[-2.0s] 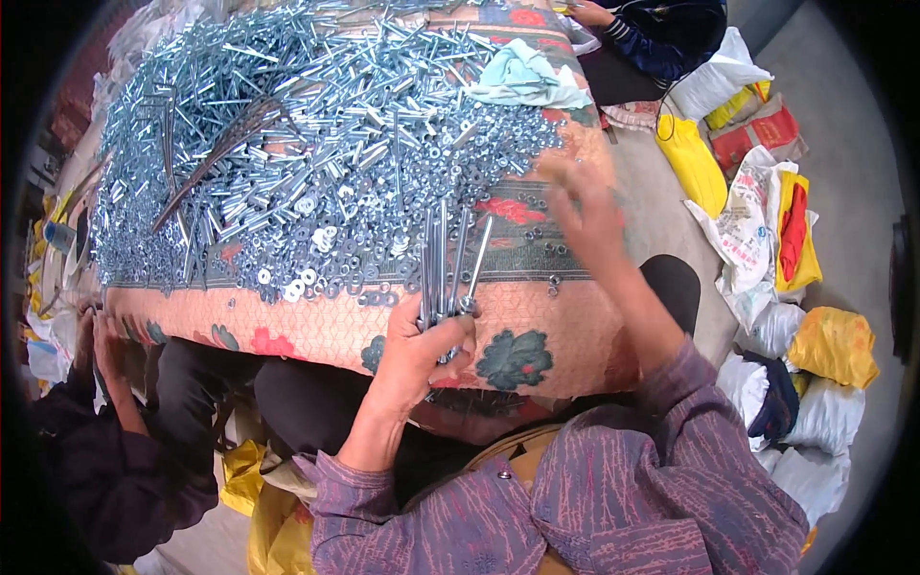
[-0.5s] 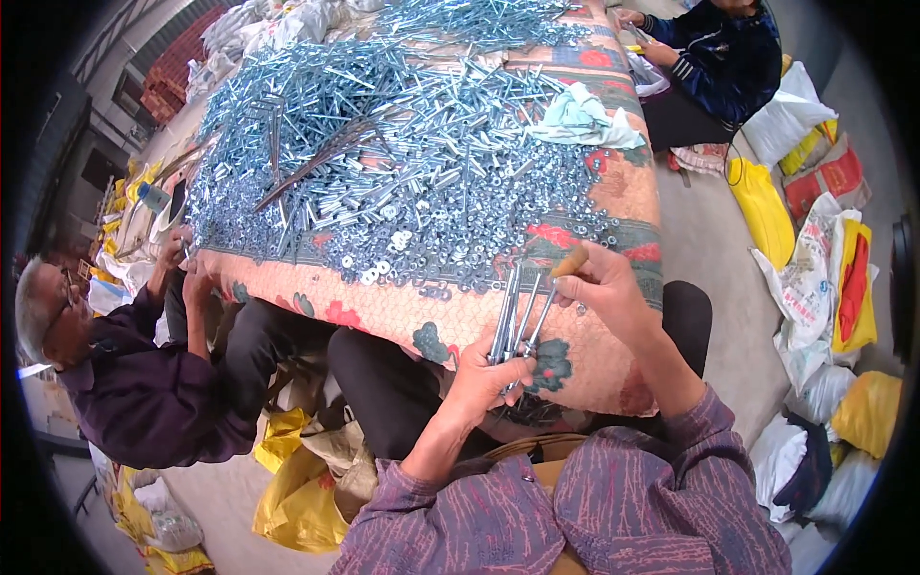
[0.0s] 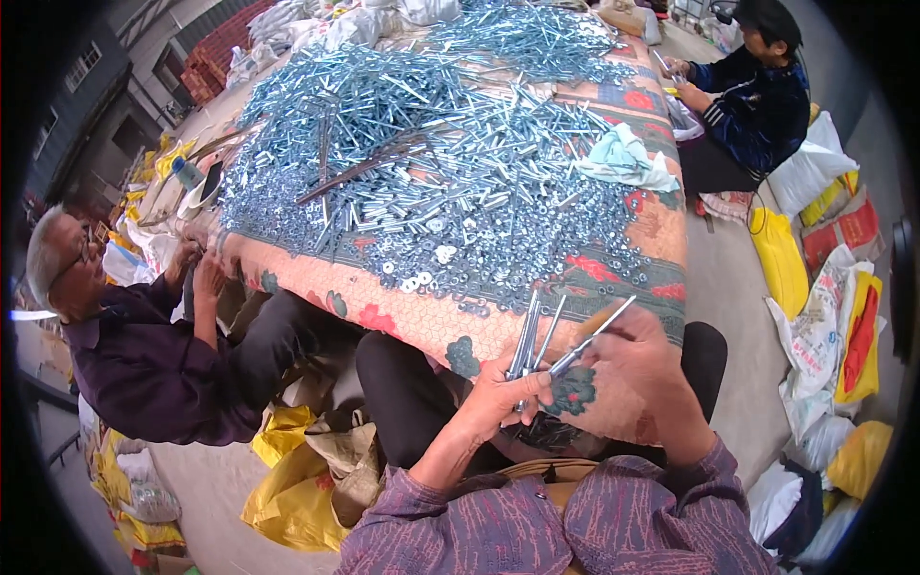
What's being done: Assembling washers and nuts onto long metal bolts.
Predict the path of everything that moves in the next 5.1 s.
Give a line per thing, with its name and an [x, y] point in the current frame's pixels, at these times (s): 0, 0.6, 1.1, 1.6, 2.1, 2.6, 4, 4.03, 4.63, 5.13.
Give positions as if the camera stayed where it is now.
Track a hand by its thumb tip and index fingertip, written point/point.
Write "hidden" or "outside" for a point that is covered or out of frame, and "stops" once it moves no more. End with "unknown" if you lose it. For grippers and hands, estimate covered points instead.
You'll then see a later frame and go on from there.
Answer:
bunch of long metal bolts: [526, 349] [519, 340] [522, 348] [514, 342] [500, 343] [483, 342] [486, 344] [486, 344] [499, 345] [505, 348]
long metal bolt: [582, 345] [582, 347] [589, 350] [582, 344] [581, 372] hidden hidden hidden hidden hidden
long metal bolt: hidden hidden hidden hidden [514, 338] [509, 331] [516, 336] [516, 336] [533, 341] [537, 353]
small metal nut: [578, 349] [578, 350] [582, 356] [571, 352] [571, 384] hidden hidden hidden hidden hidden
left hand: [548, 376]/[550, 366] [546, 369]/[542, 366] [546, 372]/[545, 371] [540, 369]/[538, 367] [529, 376]/[527, 368] [504, 354]/[508, 353] unknown
right hand: [587, 349]/[578, 337] [598, 325]/[589, 318] [608, 320]/[586, 317] [607, 323]/[582, 324] [577, 364]/[570, 360] [560, 289]/[561, 281] [553, 302]/[554, 294] [557, 299]/[557, 291] [563, 308]/[562, 302] [567, 320]/[566, 311]

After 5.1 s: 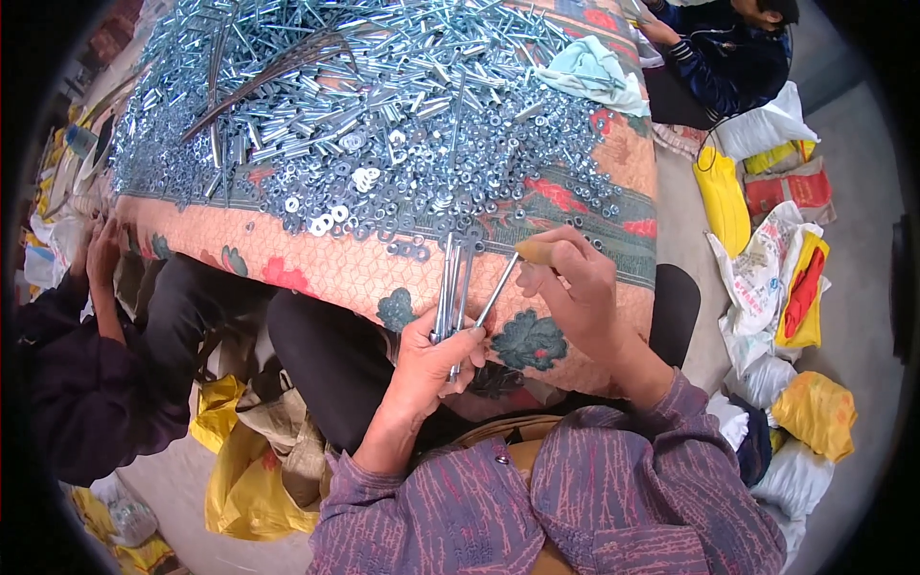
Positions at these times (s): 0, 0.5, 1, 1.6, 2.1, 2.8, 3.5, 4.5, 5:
bunch of long metal bolts: [450, 299] [469, 309] [457, 308] [466, 298] [466, 300] [457, 294] [441, 290] [423, 289] [431, 298]
long metal bolt: [492, 302] [512, 312] [504, 309] [512, 295] [511, 306] [524, 293] [518, 285] [495, 279] [519, 334]
small metal nut: hidden hidden hidden [549, 233] [535, 277] [511, 304] [499, 299] [486, 287] hidden
flat metal washer: [519, 253] [489, 336] [487, 331] [494, 326] [491, 331] [506, 308] [495, 302] [482, 292] hidden
left hand: [478, 330]/[483, 322] [483, 344]/[488, 321] [485, 342]/[487, 322] [490, 333]/[495, 308] [486, 341]/[492, 329] [487, 323]/[494, 322] [472, 319]/[479, 319] [468, 317]/[469, 320] [464, 338]/[465, 316]
right hand: [532, 262]/[531, 251] [551, 261]/[541, 265] [580, 225]/[580, 199] [559, 236]/[560, 234] [538, 287]/[531, 266] [521, 302]/[516, 289] [504, 283]/[500, 275] [540, 251]/[512, 253] [520, 316]/[509, 296]

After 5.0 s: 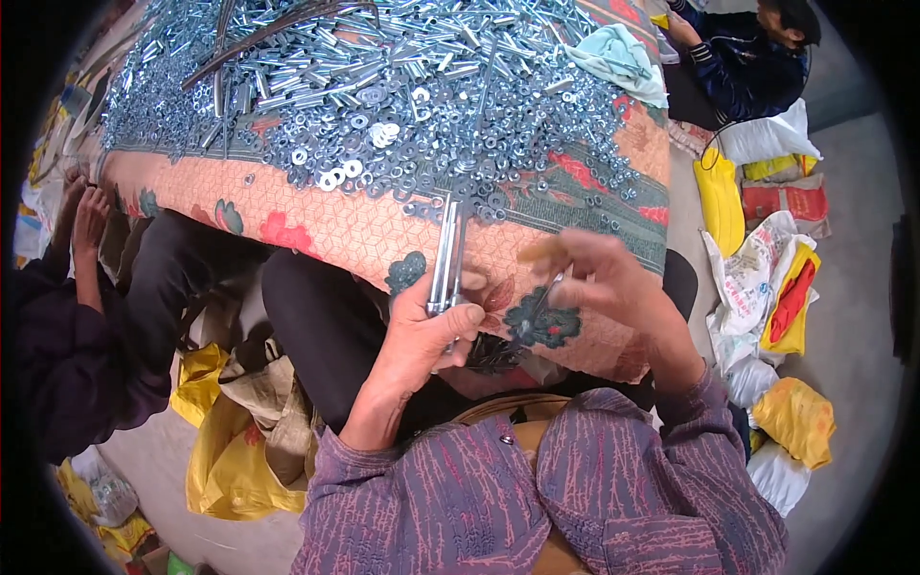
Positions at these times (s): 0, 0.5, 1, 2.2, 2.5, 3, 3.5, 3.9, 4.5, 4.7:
bunch of long metal bolts: [447, 266] [457, 260] [454, 268] [459, 272] [456, 274] [467, 278] [455, 267] stops
long metal bolt: hidden hidden [486, 260] [498, 277] [495, 274] [510, 283] [527, 270] stops
small metal nut: hidden hidden hidden hidden [540, 187] [538, 252] [514, 277] stops
flat metal washer: hidden hidden [511, 202] [484, 298] [480, 296] [488, 309] [508, 283] stops
left hand: [481, 310]/[480, 287] [476, 299]/[483, 281] [475, 302]/[477, 295] [480, 312]/[483, 306] [478, 311]/[480, 305] [480, 326]/[484, 320] [478, 303]/[484, 303] [479, 302]/[479, 303] [477, 302]/[482, 305] [471, 302]/[475, 303]
right hand: [541, 291]/[530, 269] [500, 204]/[504, 190] [527, 204]/[521, 194] [558, 153]/[565, 140] [558, 189]/[551, 170] [530, 265]/[515, 255] [525, 274]/[512, 259] [547, 239]/[523, 228] [559, 230]/[517, 229] [555, 234]/[520, 231]

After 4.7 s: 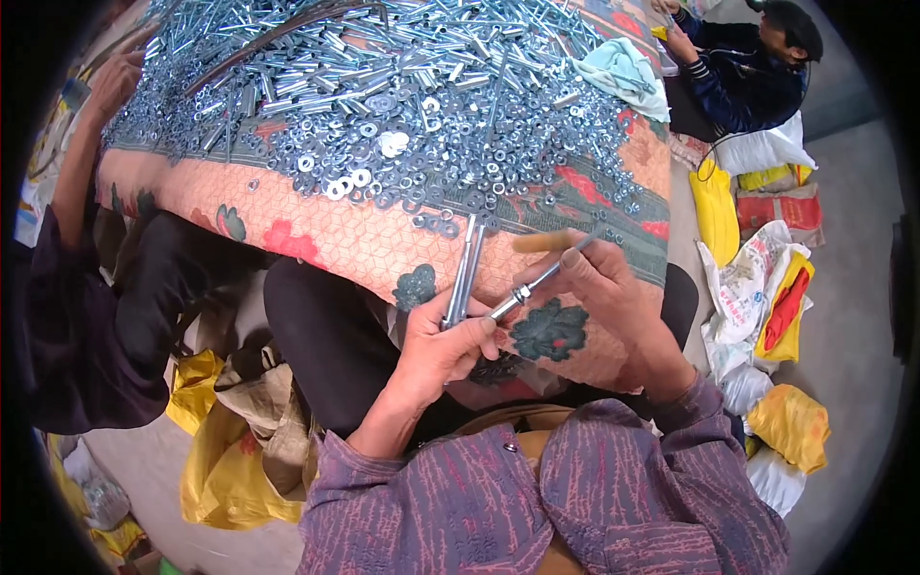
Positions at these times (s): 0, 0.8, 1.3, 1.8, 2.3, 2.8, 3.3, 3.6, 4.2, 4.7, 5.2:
bunch of long metal bolts: [461, 279] [448, 281] [435, 283] [433, 278] [426, 277] [457, 282] [472, 289] [467, 292] [472, 290] [473, 288] [464, 284]
long metal bolt: hidden hidden [455, 277] [465, 286] [458, 286] [492, 290] [510, 304] [508, 303] [507, 309] [539, 283] [540, 289]
flat metal washer: hidden hidden hidden hidden hidden hidden [530, 272] [495, 320] [495, 324] [517, 299] [522, 298]
left hand: [481, 314]/[484, 316] [470, 313]/[473, 301] [445, 295]/[468, 275] [465, 305]/[472, 295] [450, 302]/[465, 300] [479, 314]/[485, 317] [492, 326]/[499, 328] [490, 327]/[493, 329] [492, 329]/[495, 331] [493, 324]/[502, 316] [483, 316]/[487, 310]
right hand: [567, 249]/[530, 244] [541, 288]/[537, 258] [530, 228]/[527, 213] [532, 226]/[518, 218] [542, 232]/[533, 227] [529, 241]/[529, 231] [539, 278]/[535, 264] [553, 216]/[552, 193] [531, 282]/[524, 266] [535, 297]/[526, 275] [554, 279]/[537, 252]

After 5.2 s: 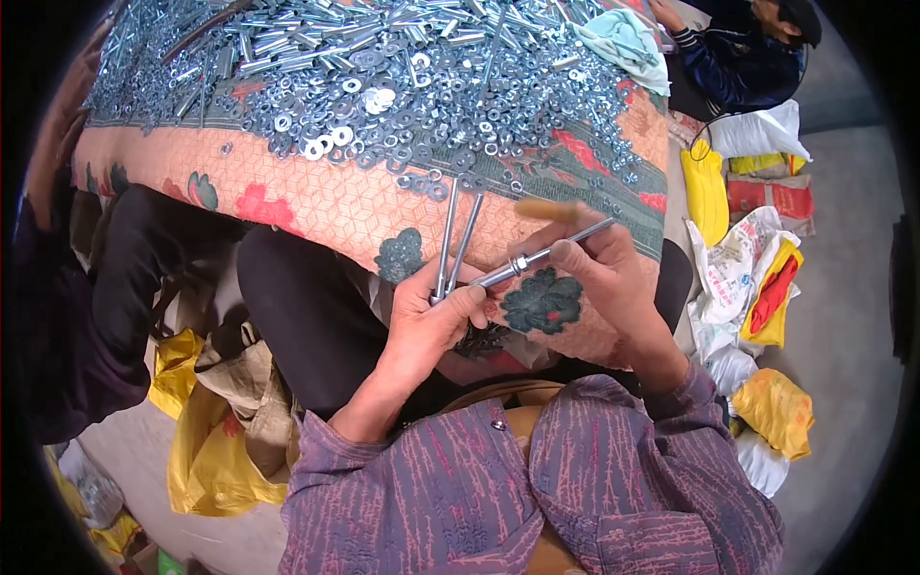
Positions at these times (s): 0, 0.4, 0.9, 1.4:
bunch of long metal bolts: [453, 250] [429, 242] [448, 253] [463, 253]
long metal bolt: [535, 257] [512, 248] [530, 265] [542, 261]
small metal nut: [522, 262] [500, 254] [510, 272] [527, 267]
flat metal washer: [516, 266] [496, 257] [506, 275] [520, 271]
right hand: [552, 247]/[532, 217] [568, 235]/[532, 222] [573, 235]/[531, 228] [541, 253]/[518, 232]

